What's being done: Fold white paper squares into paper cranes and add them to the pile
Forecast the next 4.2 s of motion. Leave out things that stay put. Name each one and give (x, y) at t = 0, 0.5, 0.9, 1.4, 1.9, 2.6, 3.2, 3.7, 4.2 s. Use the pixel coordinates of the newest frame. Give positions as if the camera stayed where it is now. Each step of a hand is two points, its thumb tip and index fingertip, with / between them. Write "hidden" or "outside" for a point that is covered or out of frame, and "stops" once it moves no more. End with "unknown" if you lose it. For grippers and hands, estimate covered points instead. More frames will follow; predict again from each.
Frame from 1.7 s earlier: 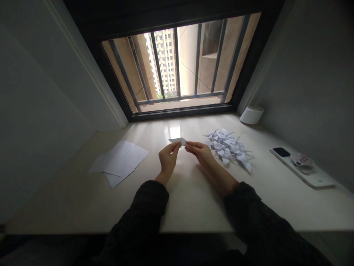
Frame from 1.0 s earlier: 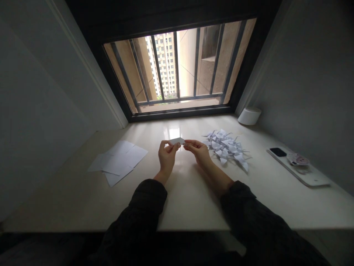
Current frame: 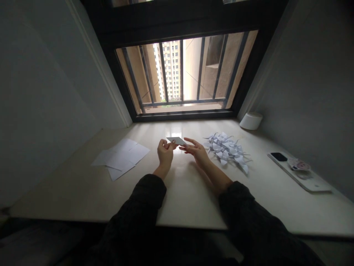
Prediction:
partly folded white paper crane: (178, 141) (173, 140) (181, 149) (183, 140) (185, 144) (185, 144) (187, 144) stops
left hand: (175, 140)/(167, 146) (171, 139)/(165, 145) (181, 147)/(177, 146) (179, 142)/(178, 141) (182, 145)/(180, 141) (183, 146)/(182, 143) (183, 146)/(183, 143) (183, 146)/(182, 142) (181, 144)/(180, 139)

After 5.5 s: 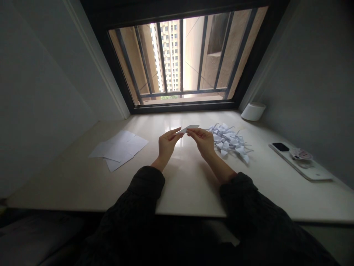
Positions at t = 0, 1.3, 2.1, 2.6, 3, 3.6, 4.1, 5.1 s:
partly folded white paper crane: (188, 129) (186, 132) (187, 131) (191, 130) (190, 131) (193, 134) (193, 134) (186, 138)
left hand: (183, 134)/(181, 128) (185, 136)/(182, 130) (184, 135)/(182, 129) (186, 137)/(184, 131) (185, 135)/(185, 138) (188, 137)/(187, 139) (188, 138)/(188, 140) (182, 133)/(183, 135)
right hand: (188, 132)/(188, 130) (188, 133)/(189, 130) (190, 131)/(191, 129) (193, 130)/(198, 130) (189, 133)/(198, 130) (188, 133)/(186, 136) (191, 130)/(188, 132) (184, 139)/(187, 128)

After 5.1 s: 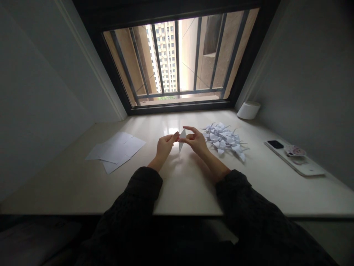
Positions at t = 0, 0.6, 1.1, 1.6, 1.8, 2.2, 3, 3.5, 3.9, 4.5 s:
partly folded white paper crane: (182, 138) (180, 133) (178, 134) (179, 134) (179, 134) (176, 132) (178, 133) (184, 133) (182, 131) (178, 134)
right hand: (180, 139)/(183, 128) (182, 135)/(182, 133) (182, 135)/(179, 133) stops

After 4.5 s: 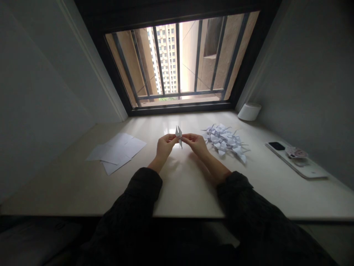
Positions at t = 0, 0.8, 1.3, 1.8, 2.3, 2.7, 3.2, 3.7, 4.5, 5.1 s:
right hand: (181, 138)/(180, 137) (180, 140)/(178, 137) (179, 144)/(175, 138) (180, 143)/(175, 137) (177, 146)/(176, 141) (180, 142)/(178, 141) (179, 144)/(177, 143) (180, 142)/(180, 145) (181, 139)/(182, 143) (181, 137)/(181, 137)

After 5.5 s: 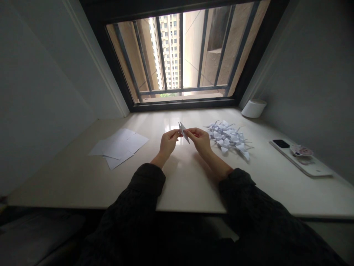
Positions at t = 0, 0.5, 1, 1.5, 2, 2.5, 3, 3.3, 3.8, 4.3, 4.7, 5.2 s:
right hand: (185, 131)/(185, 132) (183, 133)/(184, 132) (181, 135)/(181, 136) (183, 133)/(181, 135) (186, 132)/(183, 129) (184, 139)/(177, 134) (183, 138)/(182, 140) (182, 138)/(181, 139) (181, 139)/(181, 138) (183, 137)/(182, 136) (183, 135)/(183, 136) (184, 134)/(185, 132)

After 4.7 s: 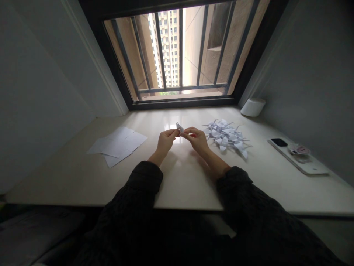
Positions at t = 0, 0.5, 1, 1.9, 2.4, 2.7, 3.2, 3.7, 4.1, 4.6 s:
left hand: (180, 129)/(182, 132) (180, 129)/(183, 131) (179, 128)/(180, 130) (180, 129)/(179, 126) (179, 127)/(180, 127) (182, 130)/(182, 129) (178, 127)/(178, 126) (179, 127)/(178, 125) (182, 131)/(181, 128) (181, 130)/(180, 130)

